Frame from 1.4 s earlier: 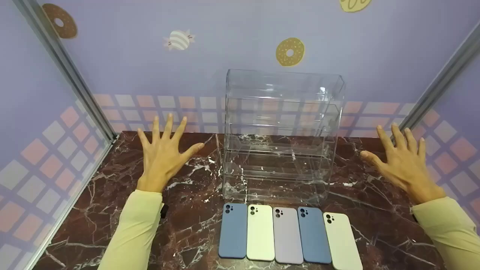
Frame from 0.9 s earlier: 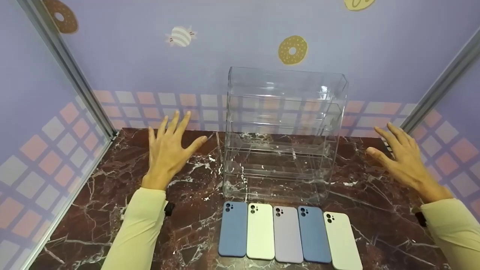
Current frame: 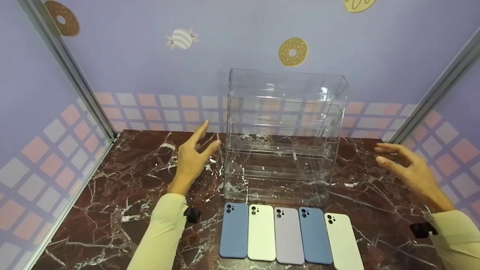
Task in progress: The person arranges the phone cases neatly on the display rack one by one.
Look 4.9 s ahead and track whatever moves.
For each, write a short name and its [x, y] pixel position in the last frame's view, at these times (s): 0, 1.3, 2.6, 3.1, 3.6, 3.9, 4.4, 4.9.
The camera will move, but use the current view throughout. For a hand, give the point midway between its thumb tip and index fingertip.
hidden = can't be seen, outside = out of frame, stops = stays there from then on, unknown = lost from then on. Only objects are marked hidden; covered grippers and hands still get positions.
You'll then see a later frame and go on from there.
white phone case: [343, 241] [343, 241] [343, 241] [343, 241] [344, 242] [344, 242] [347, 239] [348, 223]
left hand: [211, 128] [226, 148] stops
right hand: [375, 150] [359, 188] [346, 212] [341, 218] [340, 219] [340, 219] [349, 210] [355, 196]

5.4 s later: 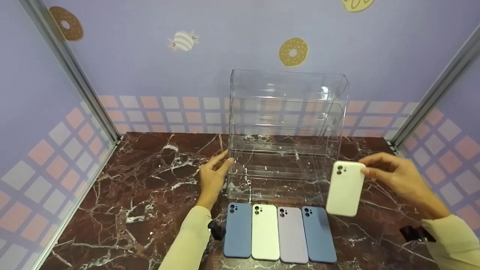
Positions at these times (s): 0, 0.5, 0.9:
white phone case: [346, 188] [335, 141] [324, 110]
right hand: [359, 164] [353, 119] [341, 85]

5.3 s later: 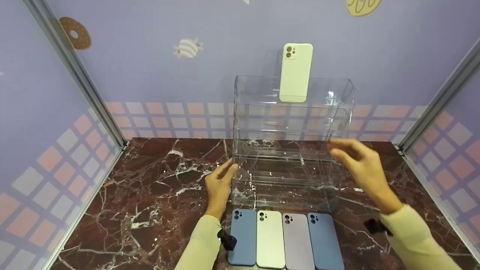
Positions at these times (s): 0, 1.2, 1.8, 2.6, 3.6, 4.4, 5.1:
blue phone case: [325, 241] [325, 241] [325, 241] [326, 241] [327, 241] [330, 223] [329, 175]
right hand: [329, 145] [333, 206] [328, 213] [323, 219] [328, 218] [339, 196] [345, 152]

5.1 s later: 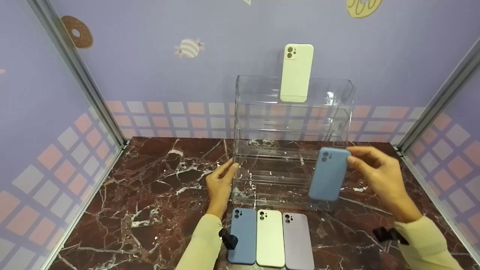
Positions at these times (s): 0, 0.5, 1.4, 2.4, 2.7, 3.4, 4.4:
blue phone case: [329, 174] [324, 142] [313, 101] [302, 97] [299, 98] [296, 103] [294, 103]
right hand: [345, 152] [341, 121] [329, 78] [314, 73] [311, 75] [307, 79] [305, 79]

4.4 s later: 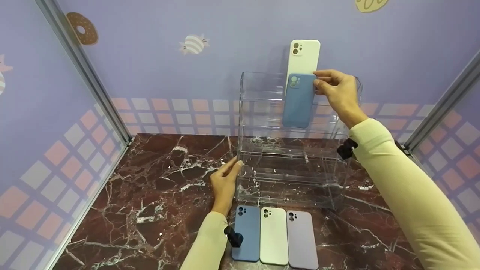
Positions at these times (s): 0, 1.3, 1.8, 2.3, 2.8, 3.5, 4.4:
right hand: [311, 76] [310, 143] [307, 178] [308, 192] [307, 201] [302, 217] [305, 220]

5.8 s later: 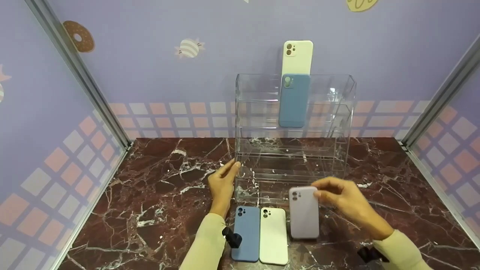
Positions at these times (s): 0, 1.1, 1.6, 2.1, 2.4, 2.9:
lavender phone case: [304, 213] [302, 131] [299, 119] [296, 123] [295, 125] [293, 129]
right hand: [311, 188] [316, 109] [312, 97] [308, 101] [305, 104] [303, 107]

